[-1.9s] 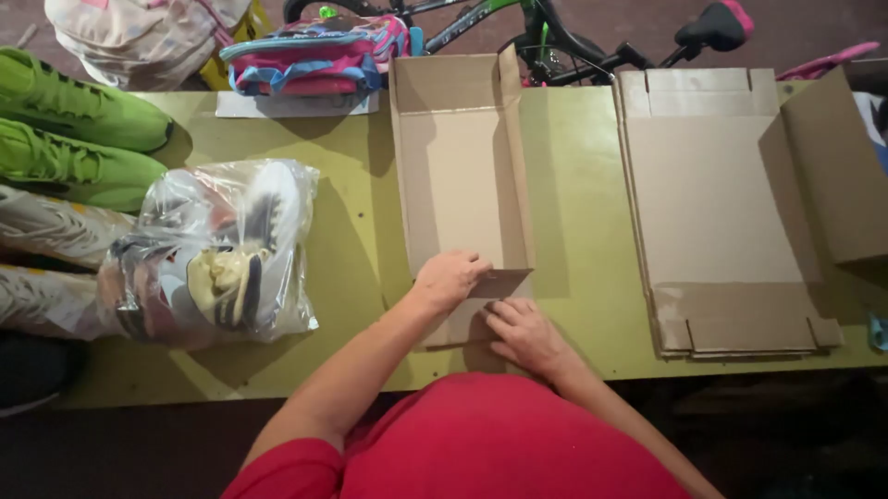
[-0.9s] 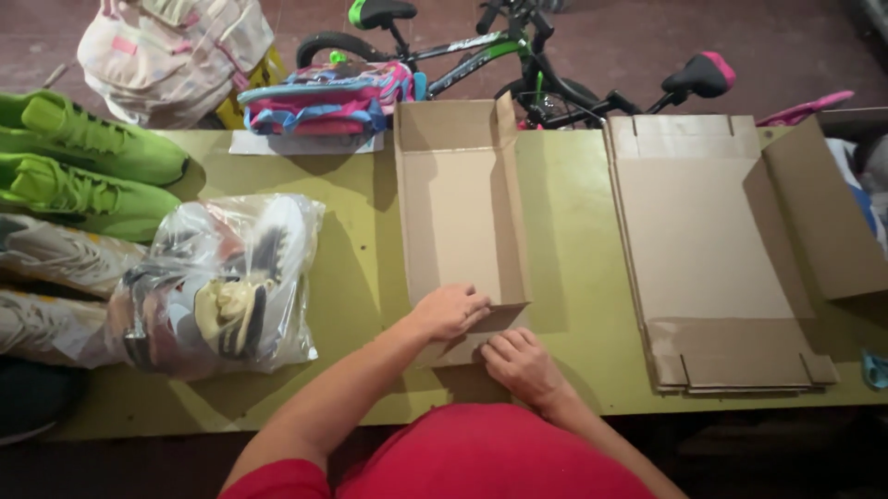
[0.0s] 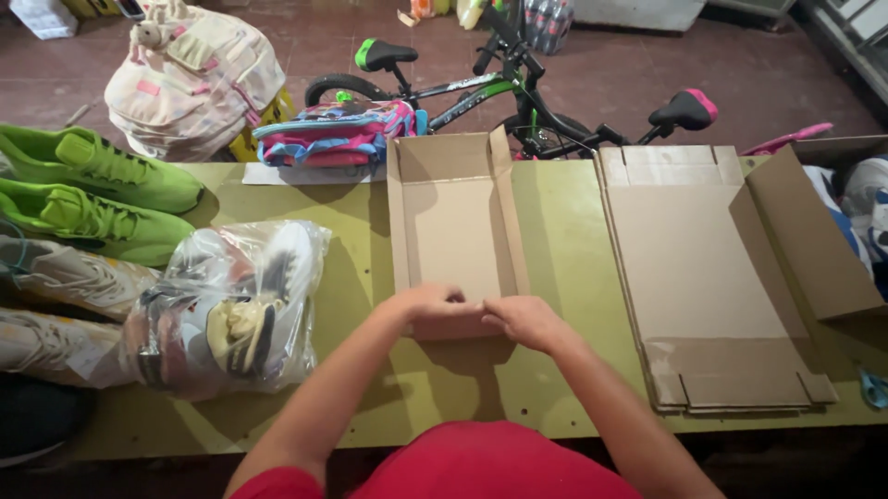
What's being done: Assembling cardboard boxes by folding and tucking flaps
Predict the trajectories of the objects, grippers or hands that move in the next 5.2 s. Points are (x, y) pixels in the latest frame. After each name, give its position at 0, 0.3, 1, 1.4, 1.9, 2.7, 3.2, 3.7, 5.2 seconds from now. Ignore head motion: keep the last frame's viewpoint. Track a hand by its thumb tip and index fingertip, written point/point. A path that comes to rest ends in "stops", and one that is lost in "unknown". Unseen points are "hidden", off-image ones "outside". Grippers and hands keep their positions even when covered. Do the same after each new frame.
left hand: (479, 307)/(466, 305) (387, 333)/(395, 313) (416, 340)/(414, 336) (432, 343)/(415, 335) (425, 341)/(418, 295) (476, 328)/(473, 334) (453, 339)/(467, 332) (430, 341)/(438, 341) (445, 330)/(444, 336)
right hand: (490, 318)/(487, 305) (485, 325)/(491, 320) (488, 323)/(482, 310) (486, 308)/(481, 301) (485, 304)/(484, 305) (491, 335)/(504, 333) (504, 331)/(501, 334) (504, 334)/(503, 330) (515, 339)/(512, 336)

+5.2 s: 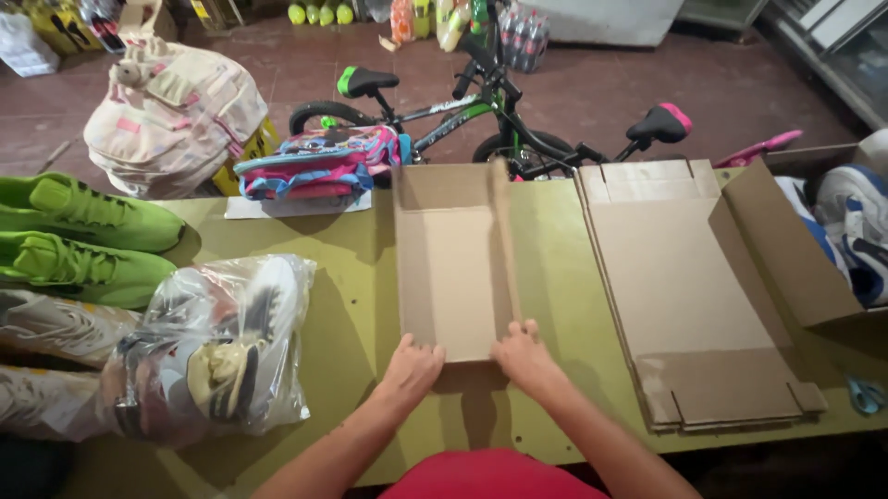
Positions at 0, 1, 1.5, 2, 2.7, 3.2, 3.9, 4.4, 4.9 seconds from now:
shallow cardboard box lid: (455, 266) (482, 301) (461, 289) (469, 280) (466, 276) (468, 276) (468, 277) (462, 273) (461, 268)
left hand: (434, 356)/(433, 362) (441, 375)/(443, 371) (397, 319)/(408, 310) (436, 385)/(445, 364) (450, 383)/(444, 378) (451, 384)/(443, 385) (473, 417)/(459, 396) (516, 412)/(527, 368) (518, 371)/(500, 338)
right hand: (506, 360)/(503, 357) (467, 385)/(458, 366) (486, 388)/(506, 358) (496, 397)/(487, 365) (489, 399)/(480, 366) (484, 404)/(481, 365) (570, 336)/(575, 316) (559, 349)/(554, 327) (546, 336)/(540, 307)

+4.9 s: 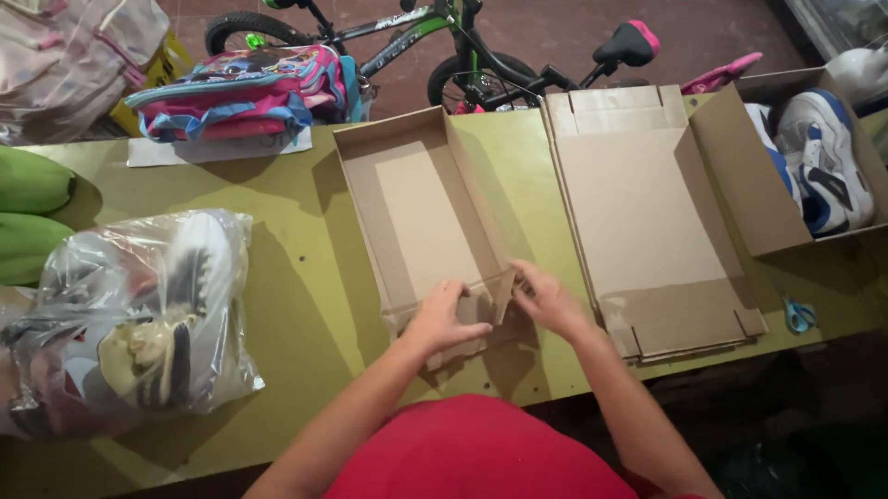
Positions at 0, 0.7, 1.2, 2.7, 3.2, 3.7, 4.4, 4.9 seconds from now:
shallow cardboard box lid: (423, 225) (421, 229) (418, 233) (433, 232) (427, 232) (435, 231) (443, 213) (449, 223)
blue-handled scissors: (798, 315) (798, 315) (798, 315) hidden hidden hidden (557, 407) (491, 390)
left hand: (489, 332)/(468, 297) (474, 290)/(468, 289) (464, 284)/(459, 283) (406, 350)/(403, 314) (402, 351)/(396, 311) (403, 348)/(403, 312) (439, 330)/(430, 295) (440, 335)/(431, 301)
right hand: (516, 294)/(510, 264) (499, 278)/(498, 267) (496, 280)/(501, 276) unknown

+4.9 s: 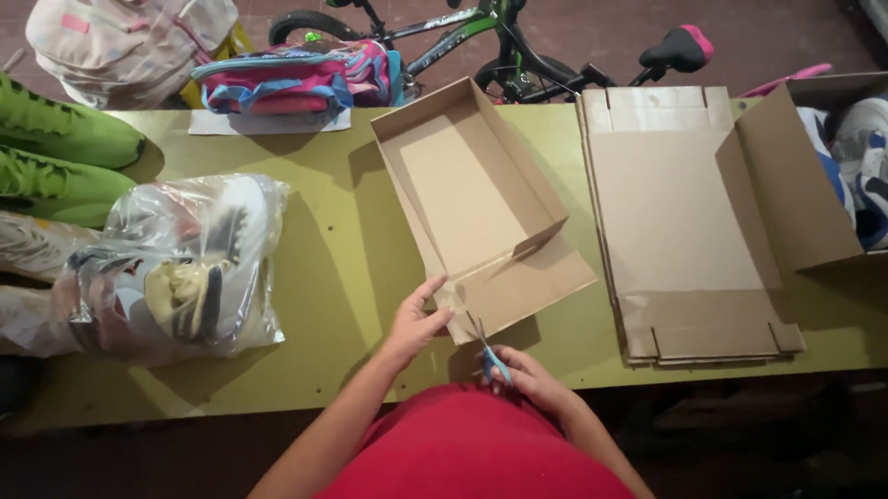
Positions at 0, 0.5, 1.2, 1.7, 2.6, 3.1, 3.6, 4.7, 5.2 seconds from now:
shallow cardboard box lid: (469, 202) (494, 202) (495, 197) (492, 204) (479, 215) (473, 217) (474, 216) (464, 214) (447, 216)
blue-handled scissors: (491, 359) (483, 345) (476, 345) (472, 330) (543, 334) stops
left hand: (451, 310)/(446, 277) (458, 318)/(457, 284) (454, 319)/(456, 281) (449, 321)/(454, 284) (428, 316)/(436, 310) (442, 307)/(437, 310) (466, 284)/(459, 289) (461, 284)/(461, 285) (454, 293)/(447, 286)
right hand: (491, 370)/(480, 361) (481, 353)/(475, 327) (474, 356)/(474, 370) (473, 356)/(467, 354) (541, 364)/(532, 358) (469, 352)/(459, 335) (523, 307)/(520, 288) (512, 272)/(511, 273) (484, 278)/(485, 282)

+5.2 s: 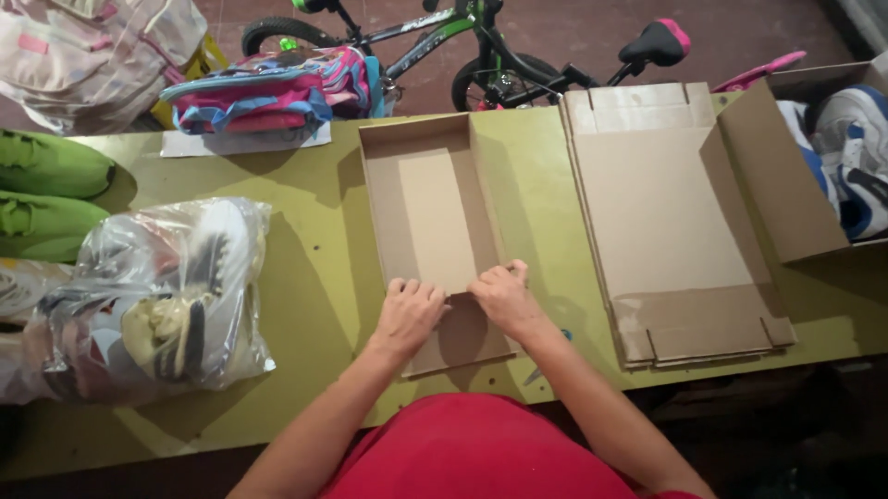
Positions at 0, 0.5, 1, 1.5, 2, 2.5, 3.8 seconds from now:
shallow cardboard box lid: (434, 229) (431, 228) (430, 228) (427, 214) (424, 214) (426, 210) (436, 208)
left hand: (446, 307)/(439, 301) (452, 297)/(450, 295) (456, 296)/(452, 293) (460, 293)/(455, 291) (439, 295)/(436, 286) (438, 296)/(429, 269) (428, 296)/(429, 299)
right hand: (476, 290)/(477, 294) (464, 319)/(465, 291) (460, 351)/(453, 337) (466, 302)/(460, 296) (452, 293)/(451, 281) (435, 270)/(439, 270) (473, 296)/(474, 300)

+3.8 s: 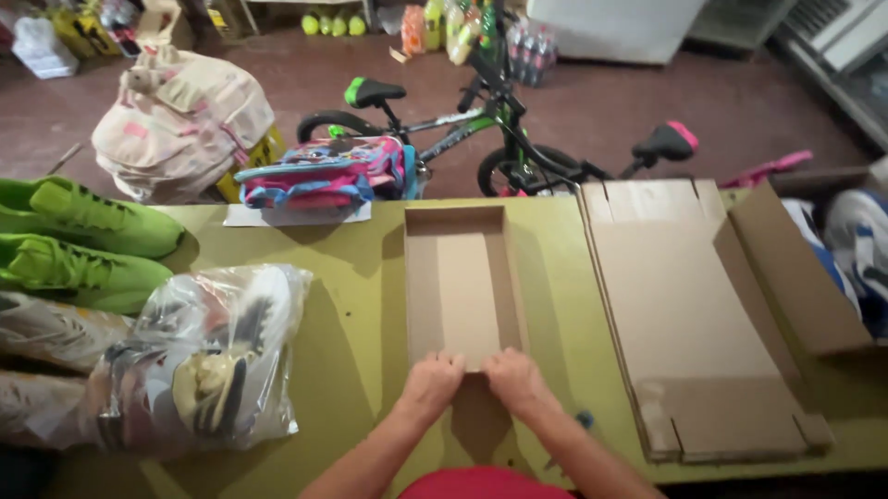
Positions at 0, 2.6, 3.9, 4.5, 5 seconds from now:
shallow cardboard box lid: (462, 288) (462, 253) (353, 242) (262, 309) (405, 350)
cardboard shoebox with white and blue sneakers: (826, 261) (853, 253) hidden (514, 320) (479, 301)
right hand: (496, 376)/(496, 381) (866, 320)/(869, 327) unknown

